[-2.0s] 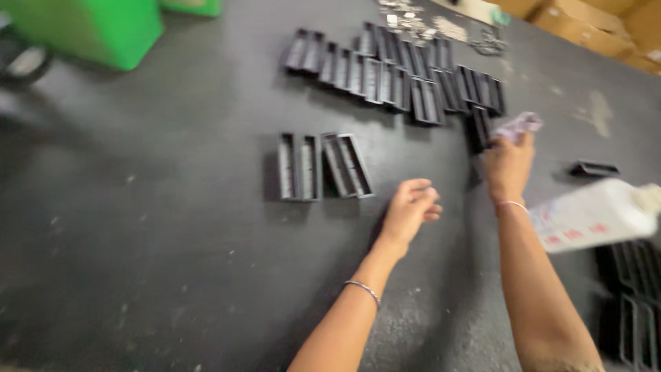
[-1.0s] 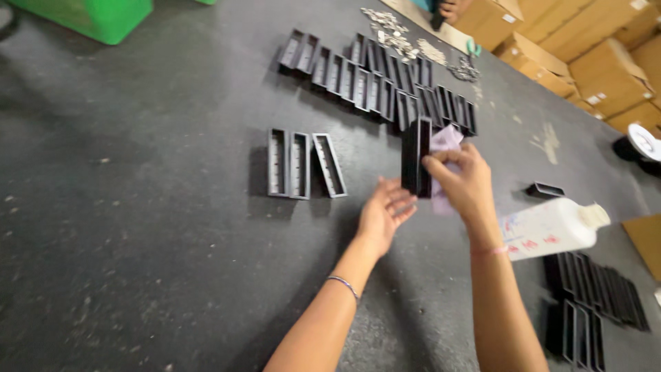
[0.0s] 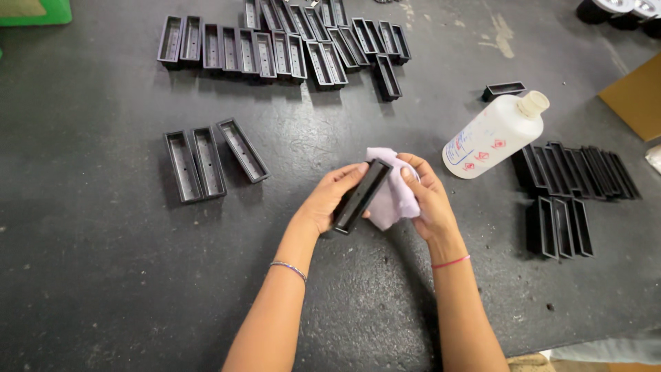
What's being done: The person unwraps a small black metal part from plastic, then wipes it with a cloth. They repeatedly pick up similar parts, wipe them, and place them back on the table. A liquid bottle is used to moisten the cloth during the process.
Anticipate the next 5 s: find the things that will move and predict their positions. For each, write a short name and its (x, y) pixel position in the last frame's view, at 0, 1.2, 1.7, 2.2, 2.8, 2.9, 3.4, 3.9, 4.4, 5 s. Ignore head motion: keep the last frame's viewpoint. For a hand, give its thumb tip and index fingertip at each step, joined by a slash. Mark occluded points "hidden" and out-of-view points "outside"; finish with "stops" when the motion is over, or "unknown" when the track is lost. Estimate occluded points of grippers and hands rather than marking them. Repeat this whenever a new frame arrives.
black rectangular metal part: (362, 195) (327, 184) (334, 185) (331, 179) (332, 180) (333, 183) (332, 198) (336, 204) (325, 198) (314, 166)
pale lilac cloth: (393, 191) (378, 176) (372, 183) (371, 173) (382, 168) (389, 164) (368, 160) (366, 165) (343, 176) (330, 190)
left hand: (361, 164)/(374, 174) (327, 158)/(349, 162) (331, 158)/(356, 164) (324, 151)/(353, 158) (325, 153)/(341, 162) (328, 155)/(342, 166) (337, 165)/(347, 158) (339, 165)/(346, 161) (324, 158)/(330, 154) (301, 150)/(313, 151)
right hand: (406, 171)/(399, 159) (391, 173)/(398, 171) (390, 178)/(374, 167) (390, 170)/(367, 157) (386, 170)/(387, 157) (388, 172)/(394, 156) (363, 183)/(367, 158) (368, 186)/(363, 163) (351, 201)/(340, 182) (339, 212)/(328, 194)

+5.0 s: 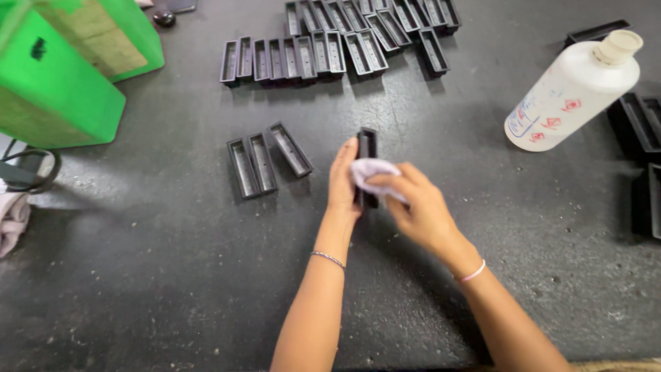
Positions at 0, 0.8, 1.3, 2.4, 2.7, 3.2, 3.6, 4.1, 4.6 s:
black rectangular metal part: (367, 155) (381, 175) (365, 159) (369, 164) (341, 159) (351, 154) (342, 158) (343, 156) (355, 160)
pale lilac cloth: (375, 177) (430, 151) (368, 186) (373, 184) (376, 216) (472, 142) (535, 141) (629, 17) (638, 17)
left hand: (350, 141)/(362, 140) (371, 141)/(388, 144) (348, 140)/(362, 140) (354, 145)/(367, 139) (325, 134)/(348, 143) (337, 133)/(365, 140) (333, 138)/(357, 144) (329, 134)/(354, 139) (339, 135)/(360, 137)
right hand: (387, 198)/(372, 180) (431, 157)/(437, 136) (380, 208)/(360, 193) (386, 207)/(366, 193) (395, 229)/(373, 219) (488, 136)/(482, 114) (561, 131)/(565, 105) (614, 40)/(609, 26) (593, 41)/(612, 37)

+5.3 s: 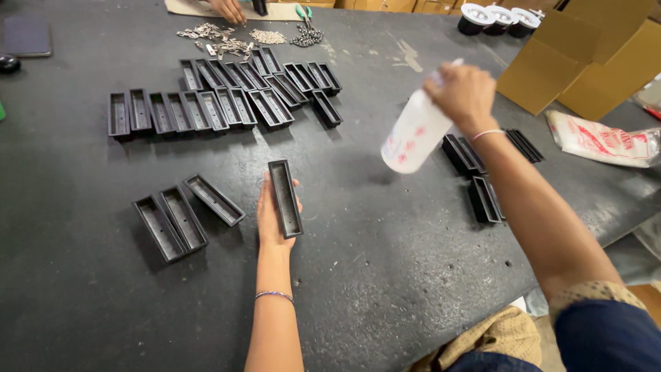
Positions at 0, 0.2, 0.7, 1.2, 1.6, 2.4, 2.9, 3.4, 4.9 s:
black rectangular metal part: (285, 198) (283, 198) (284, 199) (298, 200) (307, 202) (300, 212) (285, 200) (292, 214) (271, 209)
pale lilac cloth: (446, 70) (460, 79) (493, 102) (448, 84) (361, 193) (349, 187) (294, 223) (336, 186) (337, 200)
white plastic bottle: (418, 128) (453, 92) (429, 112) (424, 133) stops
left hand: (263, 176)/(283, 175) (261, 177)/(281, 177) (263, 177)/(283, 177) (281, 177)/(299, 178) (288, 176)/(303, 175) (287, 184)/(297, 180) (274, 185)/(280, 179) (281, 186)/(290, 180) (258, 185)/(274, 182)
right hand: (431, 80)/(444, 80) (517, 70)/(499, 66) (484, 87)/(479, 102) (432, 77)/(441, 81) (370, 162)/(346, 173) (345, 186)/(347, 165) (306, 237)/(295, 227) (343, 201)/(334, 175) (342, 190)/(336, 175)

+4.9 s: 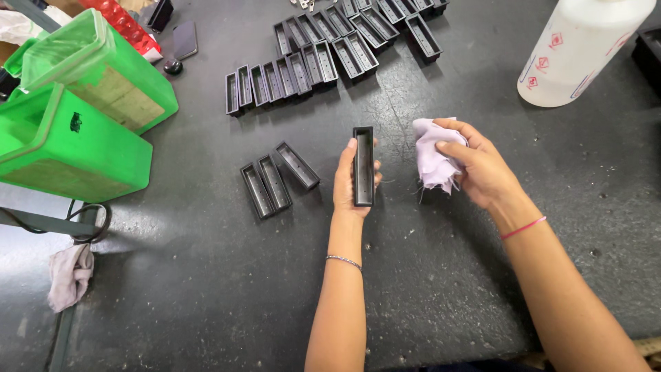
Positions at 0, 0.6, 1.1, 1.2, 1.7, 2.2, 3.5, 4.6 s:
black rectangular metal part: (362, 166) (384, 174) (378, 174) (372, 175) (348, 168) (365, 170) (387, 161) (397, 168)
pale lilac cloth: (436, 155) (419, 153) (402, 179) (396, 188) (404, 222) (406, 230) (449, 155) (454, 151)
left hand: (348, 142)/(366, 137) (373, 148)/(392, 139) (369, 149)/(383, 137) (360, 149)/(374, 136) (330, 147)/(341, 130) (348, 147)/(361, 130) (367, 139)/(379, 135) (374, 140)/(392, 140)
right hand: (441, 143)/(436, 125) (418, 149)/(430, 120) (396, 173)/(398, 152) (391, 183)/(389, 161) (397, 211)/(382, 193) (393, 222)/(378, 204) (447, 143)/(448, 123) (452, 139)/(452, 119)

